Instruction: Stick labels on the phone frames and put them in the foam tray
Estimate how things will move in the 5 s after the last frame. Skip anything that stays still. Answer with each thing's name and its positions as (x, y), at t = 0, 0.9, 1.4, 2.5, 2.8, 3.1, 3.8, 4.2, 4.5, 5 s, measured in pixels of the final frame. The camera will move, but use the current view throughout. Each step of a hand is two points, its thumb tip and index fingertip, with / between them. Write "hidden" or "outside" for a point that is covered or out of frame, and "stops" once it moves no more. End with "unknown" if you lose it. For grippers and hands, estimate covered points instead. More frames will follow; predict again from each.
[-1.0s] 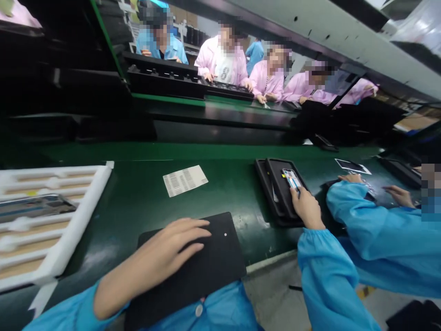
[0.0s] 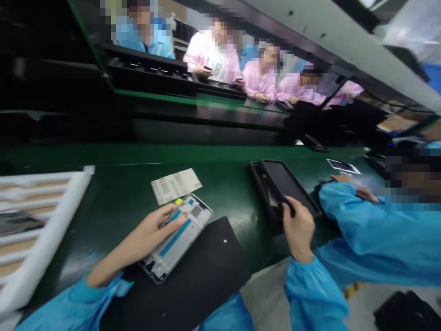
phone frame with yellow tab: (176, 238) (159, 246) (164, 245) (165, 245) (167, 245) (172, 245) (192, 262) (195, 259) stops
black plastic tray: (289, 188) (153, 136) stops
white label sheet: (176, 186) (179, 188) (181, 188) stops
left hand: (186, 217)/(185, 212) (184, 228)/(179, 229) (185, 228)/(179, 229) (185, 228)/(181, 228) (186, 228)/(181, 228) (187, 229)/(183, 226) (201, 259)/(206, 253) (197, 260)/(202, 253) (197, 257)/(200, 252) (199, 256)/(201, 252)
right hand: (287, 204)/(285, 196) (192, 179)/(190, 180) (177, 167)/(171, 166) (200, 192)/(200, 195) (204, 188)/(207, 191) (216, 188)/(219, 187) (213, 250)/(210, 242) (218, 246)/(216, 246) (220, 247)/(215, 253) (222, 248)/(204, 252)

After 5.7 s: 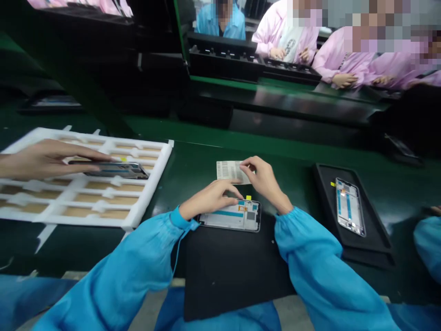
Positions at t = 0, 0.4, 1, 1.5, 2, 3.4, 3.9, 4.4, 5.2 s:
phone frame with yellow tab: (229, 215) (221, 207) (222, 210) (236, 256) (230, 261) (163, 250) (88, 204) (89, 195) (89, 195)
phone frame with yellow tab: hidden hidden (357, 211) (357, 211) (357, 211) (357, 211) (354, 200) (353, 196) (244, 222)
left hand: (239, 201)/(244, 201) (228, 194)/(232, 193) (228, 199)/(235, 198) (237, 260)/(242, 255) (228, 264)/(234, 261) (140, 244)/(154, 239) (78, 203)/(83, 197) (164, 215)/(172, 196) (247, 203)/(245, 195)
right hand: (243, 168)/(240, 170) (231, 166)/(231, 169) (253, 184)/(263, 177) (254, 255)/(252, 254) (251, 266)/(244, 265) (304, 266)/(300, 258) unknown

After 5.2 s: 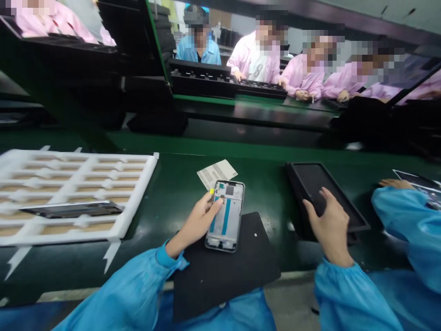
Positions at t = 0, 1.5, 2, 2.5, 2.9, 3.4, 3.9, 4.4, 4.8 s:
phone frame with yellow tab: (225, 216) (202, 217) (205, 217) (212, 216) (228, 226) (239, 244) (237, 242) (240, 240) (227, 230)
white label sheet: (217, 174) (216, 176) (222, 178) stops
left hand: (226, 198)/(226, 193) (217, 203)/(220, 200) (218, 202)/(222, 197) (221, 204)/(222, 205) (230, 223)/(228, 226) (238, 248)/(244, 238) (232, 241)/(236, 239) (236, 243)/(238, 240) (225, 244)/(236, 236)
right hand: (304, 201)/(319, 189) (230, 174)/(230, 175) (234, 184)/(238, 185) (254, 174)/(255, 177) (259, 221)/(260, 213) (250, 245)/(241, 236) (252, 243)/(254, 237) (259, 249)/(243, 243) (250, 236)/(245, 231)

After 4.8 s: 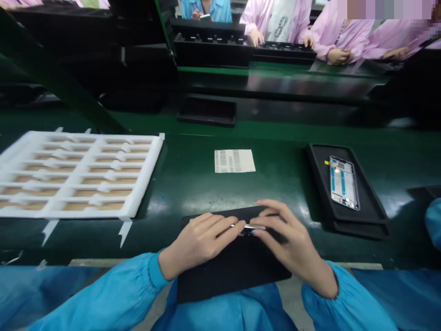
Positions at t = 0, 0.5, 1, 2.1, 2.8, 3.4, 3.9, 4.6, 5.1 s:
phone frame with yellow tab: (231, 227) (218, 199) (216, 202) (218, 234) (220, 238) (173, 245) (87, 187) (90, 175) (90, 175)
left hand: (230, 233)/(243, 226) (224, 185)/(229, 184) (224, 187)/(228, 187) (219, 236)/(224, 232) (216, 241)/(223, 238) (155, 234)/(169, 230) (77, 182)/(83, 180) (170, 208)/(182, 196) (212, 231)/(223, 224)
right hand: (260, 227)/(254, 222) (230, 153)/(228, 158) (230, 148)/(229, 151) (236, 234)/(233, 231) (239, 248)/(230, 233) (293, 237)/(291, 223) unknown

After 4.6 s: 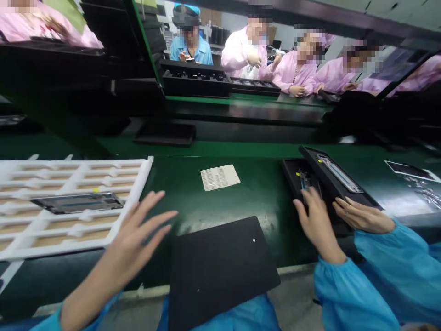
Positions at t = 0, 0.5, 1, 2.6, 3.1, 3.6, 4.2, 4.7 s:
phone frame with yellow tab: (339, 174) (339, 174) (328, 178) hidden (208, 237) (209, 203) (210, 206) (213, 207)
black plastic tray: (339, 180) (339, 180) (339, 180) (227, 133) (195, 135) stops
left hand: (165, 227)/(177, 214) (206, 247)/(216, 239) (216, 256)/(226, 248) unknown
right hand: (294, 203)/(298, 193) (293, 224)/(287, 218) (323, 184)/(333, 181) (252, 151)/(252, 144) (229, 171)/(226, 171) (234, 181)/(235, 184) (240, 187)/(241, 190) (237, 187)/(236, 190)

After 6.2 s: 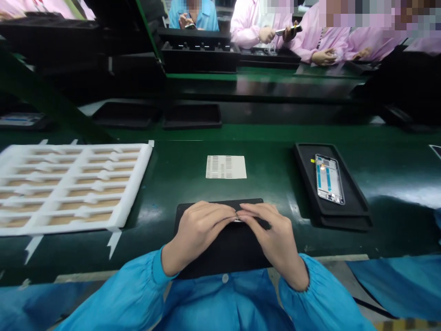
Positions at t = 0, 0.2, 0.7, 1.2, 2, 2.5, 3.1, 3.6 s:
phone frame with yellow tab: (226, 220) (227, 218) (229, 219) (229, 220) (223, 220) (216, 221) (206, 206) (206, 206)
left hand: (232, 218)/(236, 216) (230, 216)/(234, 215) (235, 219)/(239, 218) (227, 225)/(238, 220) (222, 224)/(234, 219) (221, 206)/(234, 207) (211, 192)/(220, 191) (212, 194)/(220, 191)
right hand: (243, 215)/(240, 207) (246, 218)/(246, 204) (256, 223)/(247, 223) (256, 226)/(242, 221) (255, 228)/(241, 220) (252, 190)/(247, 188) (223, 162)/(221, 165) (228, 149)/(228, 152)

